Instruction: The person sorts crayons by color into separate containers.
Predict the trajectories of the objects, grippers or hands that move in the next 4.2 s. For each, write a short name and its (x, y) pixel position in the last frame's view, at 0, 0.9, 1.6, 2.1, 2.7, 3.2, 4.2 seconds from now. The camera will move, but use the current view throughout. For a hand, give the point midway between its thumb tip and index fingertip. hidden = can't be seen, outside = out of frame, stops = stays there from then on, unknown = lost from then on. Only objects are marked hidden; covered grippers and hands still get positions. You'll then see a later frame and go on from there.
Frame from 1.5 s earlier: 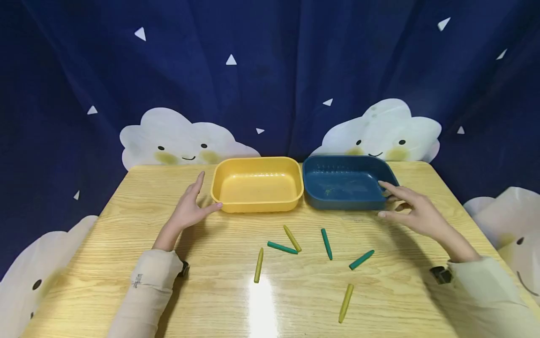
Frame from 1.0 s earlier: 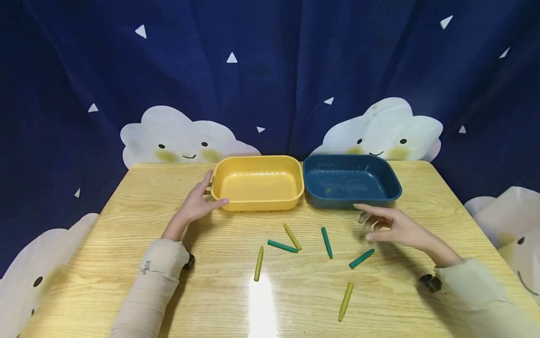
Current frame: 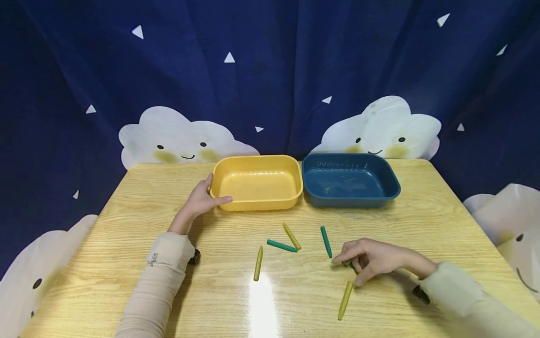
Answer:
yellow crayon: (345, 300) (343, 298) (337, 263) (337, 240) (333, 207) (324, 187) (304, 147)
right hand: (345, 271) (348, 290) (350, 255) (349, 230) (347, 199) (337, 178) (316, 138)

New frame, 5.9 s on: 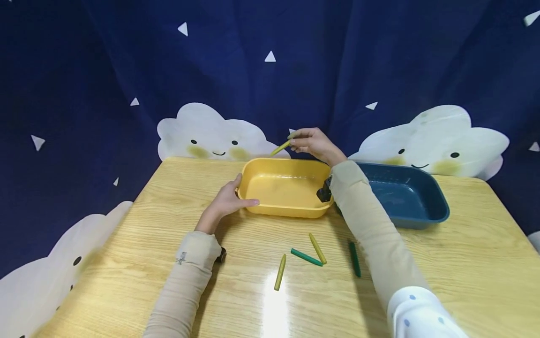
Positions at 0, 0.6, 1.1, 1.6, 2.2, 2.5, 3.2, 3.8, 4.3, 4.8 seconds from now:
yellow crayon: (282, 147) (276, 174) (277, 186) stops
right hand: (291, 141) (286, 166) (287, 176) (285, 168) (291, 163) (295, 171) (312, 201) (320, 227) (319, 241) (320, 243)

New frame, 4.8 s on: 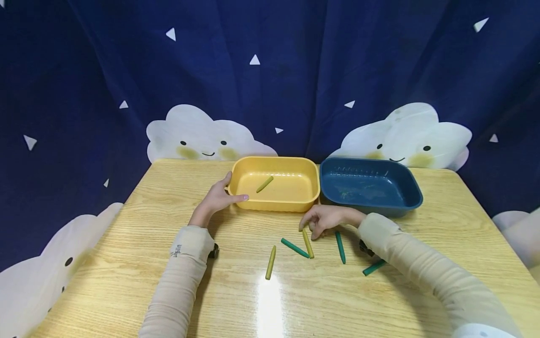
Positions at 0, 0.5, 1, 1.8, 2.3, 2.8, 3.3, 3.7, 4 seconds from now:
yellow crayon: (307, 243) (311, 244) (313, 243) (312, 227) (308, 202) (299, 172) (293, 158) (289, 144) (286, 137)
right hand: (307, 234) (314, 235) (317, 231) (319, 215) (317, 190) (310, 163) (305, 148) (302, 134) (298, 129)

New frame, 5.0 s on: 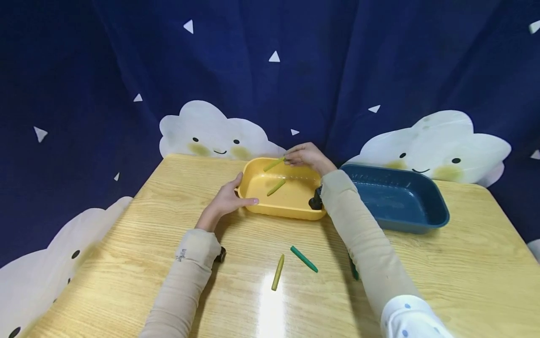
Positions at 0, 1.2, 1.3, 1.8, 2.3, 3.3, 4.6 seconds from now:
yellow crayon: (275, 163) (278, 181) stops
right hand: (288, 157) (289, 152) (289, 152) (291, 159) (296, 181) (288, 240) (287, 263)

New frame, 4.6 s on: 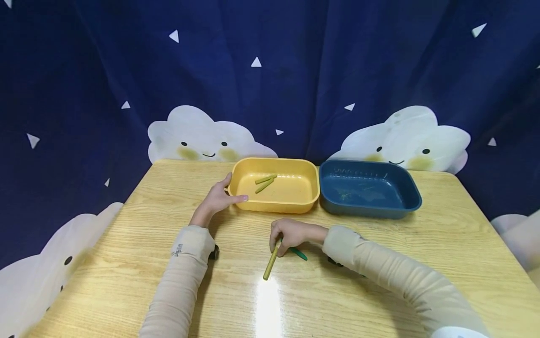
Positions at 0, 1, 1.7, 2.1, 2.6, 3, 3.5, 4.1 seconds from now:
yellow crayon: (272, 261) (275, 247) (276, 224) (281, 209) (286, 188) (285, 174) (283, 158) (276, 153)
right hand: (277, 254) (279, 239) (284, 216) (288, 197) (291, 171) (291, 160) (289, 144) (282, 142)

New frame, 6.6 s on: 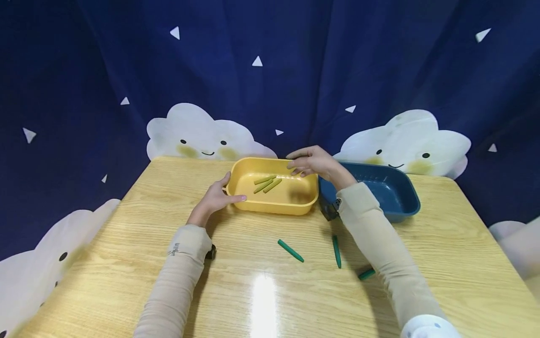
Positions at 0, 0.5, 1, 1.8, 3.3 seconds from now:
left hand: (240, 184) (239, 184) (240, 184) (236, 183) (278, 216)
right hand: (290, 161) (309, 164) (336, 168) (381, 182) (412, 198)

